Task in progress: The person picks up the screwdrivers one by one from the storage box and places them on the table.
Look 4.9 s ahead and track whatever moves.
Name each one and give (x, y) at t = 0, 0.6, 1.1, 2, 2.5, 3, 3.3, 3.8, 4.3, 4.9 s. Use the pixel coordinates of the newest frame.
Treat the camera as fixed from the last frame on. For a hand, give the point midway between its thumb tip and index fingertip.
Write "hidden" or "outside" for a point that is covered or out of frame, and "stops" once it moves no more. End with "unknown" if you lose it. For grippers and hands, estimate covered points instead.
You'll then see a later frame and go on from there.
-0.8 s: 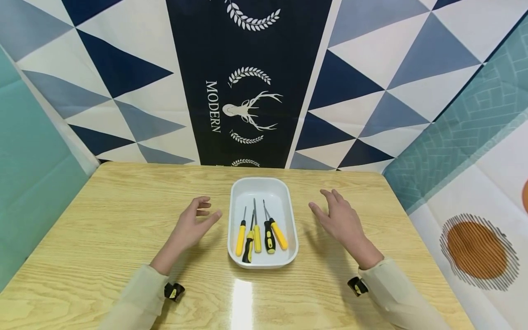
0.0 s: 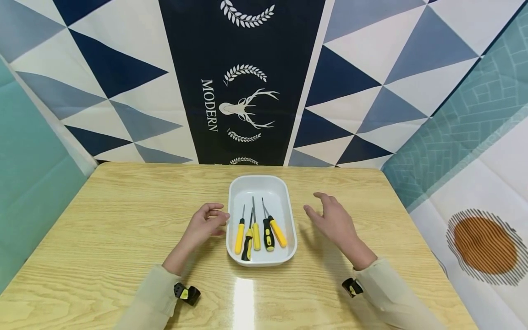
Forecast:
right hand: (319, 201) (313, 202) (303, 206) (280, 210) (274, 216) (271, 219) (271, 221) (271, 226) (272, 232) (273, 239)

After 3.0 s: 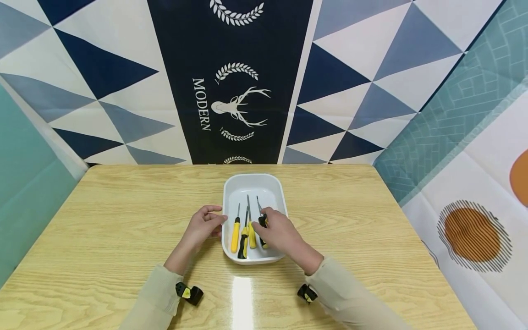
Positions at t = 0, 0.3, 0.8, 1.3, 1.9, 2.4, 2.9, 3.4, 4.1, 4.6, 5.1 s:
black-handled screwdriver with yellow accents: (262, 223) (262, 223) (261, 222) (260, 223) (261, 224) (261, 224) (259, 224) (258, 222) (257, 214) (268, 207) (280, 205)
right hand: (266, 217) (266, 218) (266, 223) (268, 230) (269, 236) (269, 236) (270, 237) (268, 233) (266, 221) (277, 213) (288, 210)

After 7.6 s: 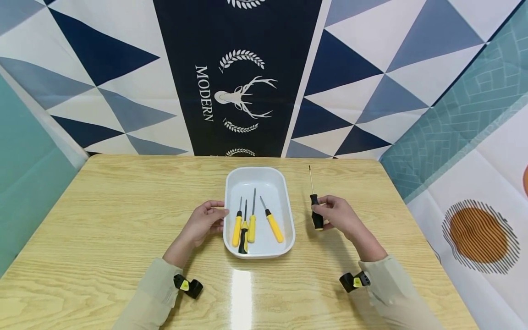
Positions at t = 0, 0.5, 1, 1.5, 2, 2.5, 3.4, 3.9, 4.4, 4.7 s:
black-handled screwdriver with yellow accents: (314, 201) (314, 202) (314, 204) (317, 205) (318, 206) (319, 207) stops
right hand: (322, 204) (321, 206) (322, 207) (324, 209) (325, 209) (327, 211) (329, 214) stops

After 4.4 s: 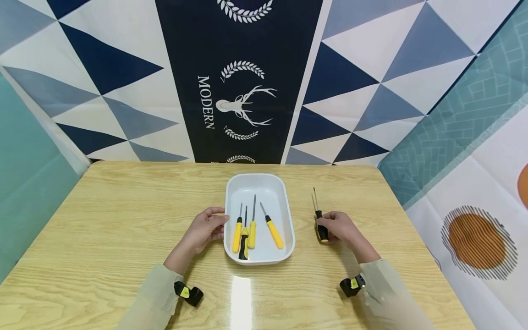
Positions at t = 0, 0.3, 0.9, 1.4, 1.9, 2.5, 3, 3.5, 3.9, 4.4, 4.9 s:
right hand: (327, 221) (327, 221) (326, 221) (327, 222) (327, 221) (329, 220) (331, 216) (323, 209) (307, 208) (293, 211) (277, 214)

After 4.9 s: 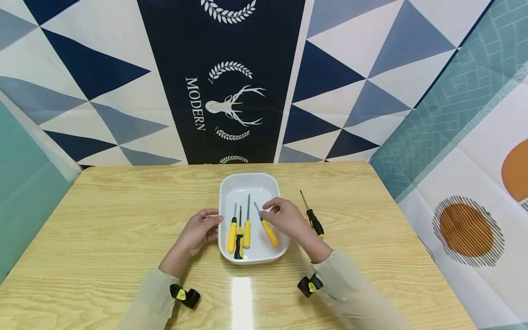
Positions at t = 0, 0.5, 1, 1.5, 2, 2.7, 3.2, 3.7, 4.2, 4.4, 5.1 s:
right hand: (270, 212) (262, 216) (259, 219) (257, 221) (256, 224) (254, 225) (253, 228) (254, 228) (256, 232) stops

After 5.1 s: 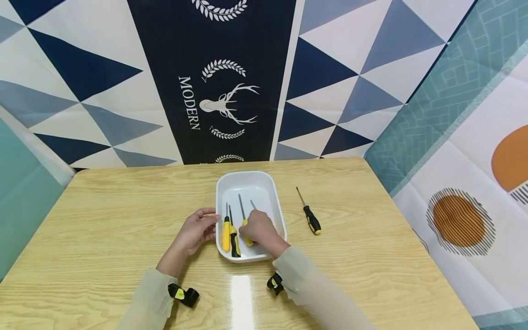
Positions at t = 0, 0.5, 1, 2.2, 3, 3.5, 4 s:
long screwdriver with all-yellow handle: (245, 222) (248, 223) (250, 219) (257, 210) (266, 205) (273, 201) (277, 200)
right hand: (254, 231) (257, 230) (259, 223) (265, 214) (274, 208) (281, 204) (284, 202)

